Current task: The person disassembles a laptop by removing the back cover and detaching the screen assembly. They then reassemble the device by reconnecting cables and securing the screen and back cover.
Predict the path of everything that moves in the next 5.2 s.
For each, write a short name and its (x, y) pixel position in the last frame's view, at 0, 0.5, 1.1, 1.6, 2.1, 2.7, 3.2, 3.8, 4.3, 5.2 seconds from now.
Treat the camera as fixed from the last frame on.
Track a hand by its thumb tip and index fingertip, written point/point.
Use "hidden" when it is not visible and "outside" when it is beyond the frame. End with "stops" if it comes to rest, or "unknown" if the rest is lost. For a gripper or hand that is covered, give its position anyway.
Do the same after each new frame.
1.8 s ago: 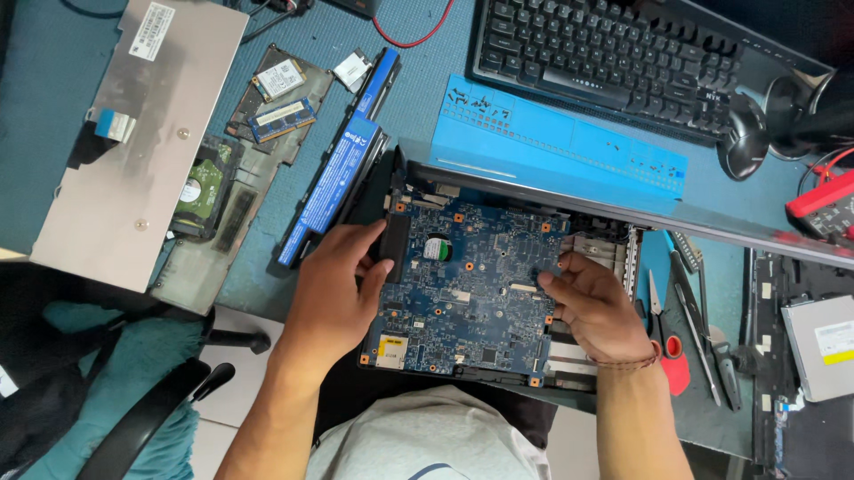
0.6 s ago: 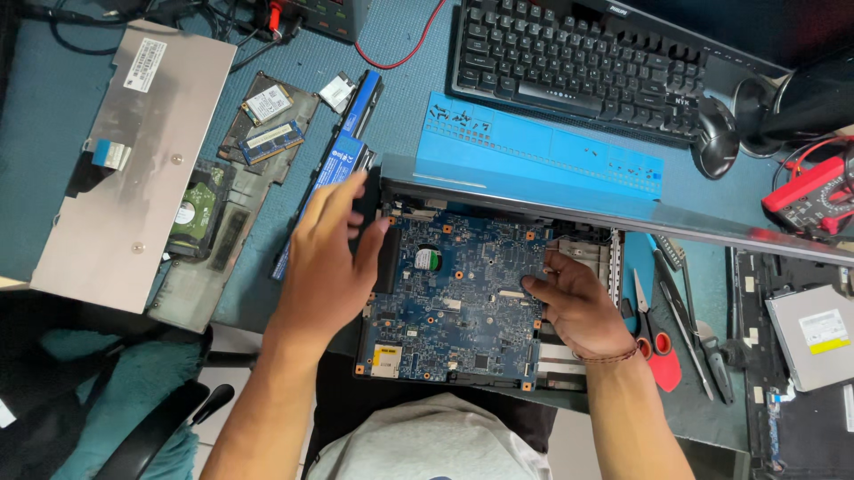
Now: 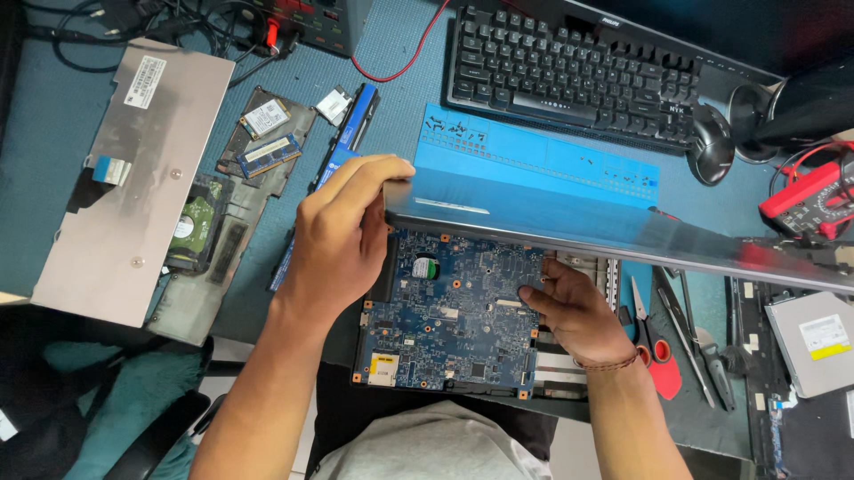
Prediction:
left hand: (385, 194)/(416, 179) (382, 193)/(418, 181) (395, 185)/(425, 178) (399, 185)/(429, 171) (385, 187)/(420, 174) (383, 197)/(406, 194) (388, 198)/(407, 180) (402, 184)/(385, 157) (394, 214)/(428, 197) (398, 214)/(418, 182)
right hand: (530, 298)/(523, 279) (528, 296)/(520, 284) (522, 297)/(538, 315) (443, 250)/(468, 227) (537, 312)/(622, 299) (574, 250)/(574, 246) (601, 251)/(582, 259) (593, 226)/(581, 246) (592, 227)/(584, 245) (622, 230)/(594, 257)

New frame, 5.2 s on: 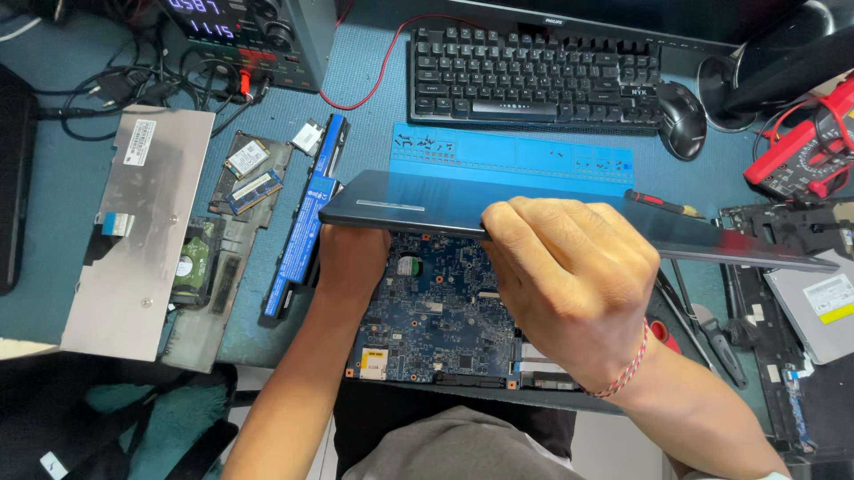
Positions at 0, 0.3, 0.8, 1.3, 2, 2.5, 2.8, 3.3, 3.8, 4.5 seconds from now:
laptop screen lid: (567, 224) (571, 221) (574, 220) (577, 223) (575, 206) (560, 199) (559, 199) (562, 200) (560, 197) (539, 191)
left hand: (374, 227)/(387, 196) (398, 235)/(399, 204) (381, 230)/(402, 199) (399, 212)/(408, 199) (377, 223)/(394, 203) (393, 230)/(395, 198) (386, 214)/(390, 209) (375, 221)/(383, 182) (382, 213)/(385, 189) (382, 212)/(368, 206)
right hand: (520, 213)/(502, 241) (521, 208)/(503, 238) (524, 208)/(506, 239) (518, 216)/(506, 246) (490, 186)/(499, 209) (470, 187)/(495, 205) (469, 189)/(493, 204) (476, 187)/(492, 201) (474, 187)/(494, 199) (463, 188)/(506, 189)

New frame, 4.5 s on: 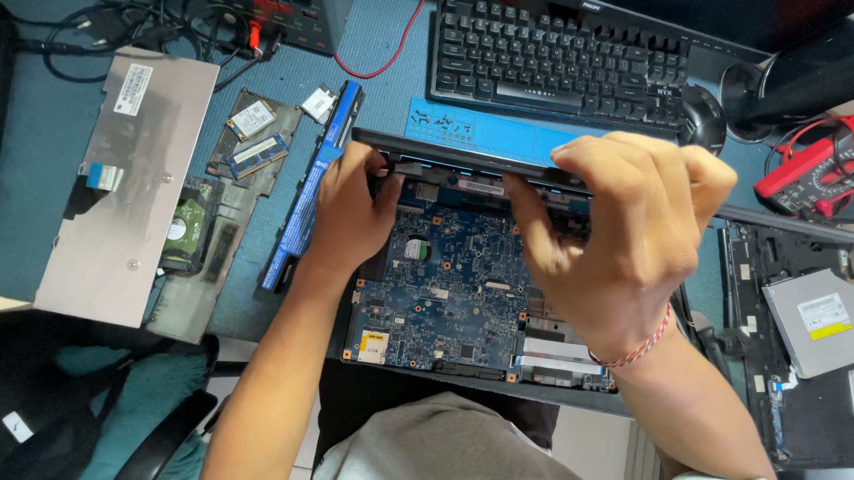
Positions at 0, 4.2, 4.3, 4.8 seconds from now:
laptop screen lid: (600, 177) (562, 131) (583, 128) (555, 165)
left hand: (397, 188)/(382, 180) (379, 111)/(397, 82) (390, 106)/(407, 89) (390, 132)/(385, 114)
right hand: (512, 167)/(565, 172) (737, 172)/(767, 185) (753, 181)/(788, 190) (711, 309)/(715, 304)

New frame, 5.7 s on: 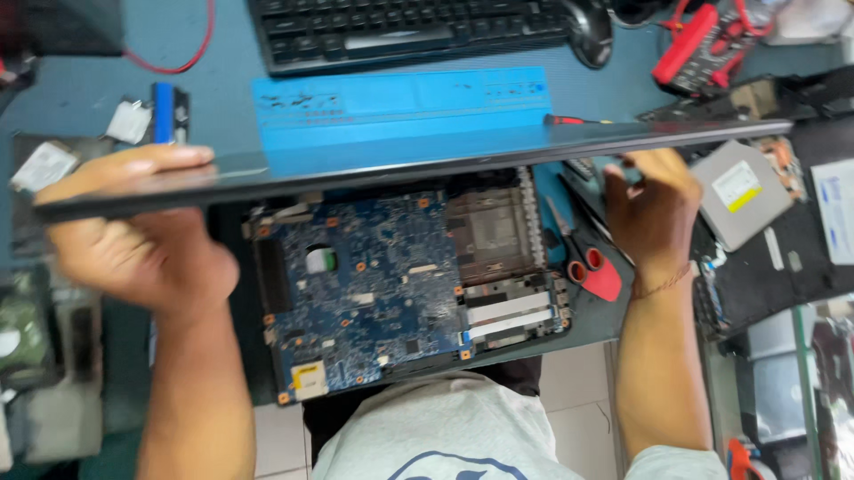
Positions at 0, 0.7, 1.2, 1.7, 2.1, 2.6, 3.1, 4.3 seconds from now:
laptop screen lid: (420, 160) (393, 183) (330, 199) (273, 218) (276, 220) (278, 221) (275, 224) (281, 217)
black-handled screwdriver: hidden (672, 203) (368, 342) (287, 335) (290, 346) (281, 357) (292, 366) (254, 361)
left hand: (181, 203)/(150, 186) (179, 208)/(170, 183) (162, 214)/(166, 183) (156, 219)/(158, 187) (160, 218)/(157, 187) (164, 218)/(159, 187) (162, 219)/(160, 187) (149, 223)/(162, 186)
right hand: (614, 184)/(614, 164) (674, 185)/(678, 170) (360, 379)/(357, 340) (282, 362)/(278, 337) (289, 365)/(274, 347) (273, 376)/(268, 358) (281, 379)/(272, 372) (266, 373)/(230, 353)

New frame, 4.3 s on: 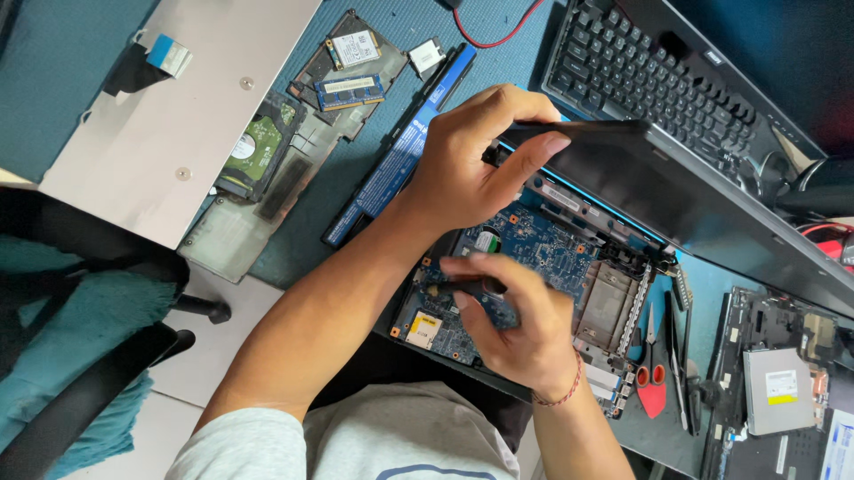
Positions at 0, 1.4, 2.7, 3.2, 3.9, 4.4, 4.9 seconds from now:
laptop screen lid: (681, 200) (689, 198) stops
black-handled screwdriver: (471, 285) (451, 287) (454, 281) (443, 296) (455, 280) (456, 272) (452, 278)
right hand: (464, 300)/(466, 268) (462, 305)/(457, 277) (472, 307)/(458, 285) (443, 319)/(442, 299) (465, 304)/(461, 282) (471, 307)/(456, 285) (469, 306)/(454, 291)

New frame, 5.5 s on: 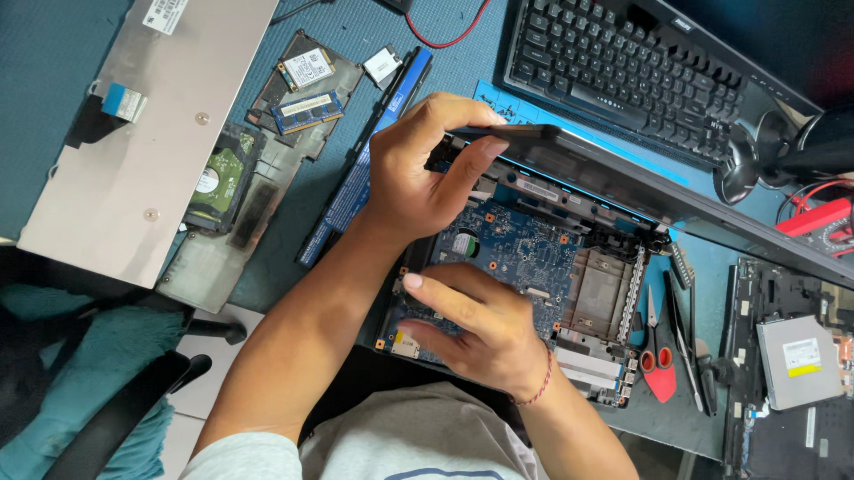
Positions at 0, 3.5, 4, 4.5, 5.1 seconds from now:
laptop screen lid: (640, 191) (551, 208) (477, 183) (435, 169) (615, 231)
left hand: (492, 147)/(493, 126) (432, 156)/(431, 150) unknown
right hand: (412, 324)/(413, 287) (677, 280)/(678, 279) (685, 216)/(689, 221) (690, 231)/(687, 228) (662, 325)/(663, 324)

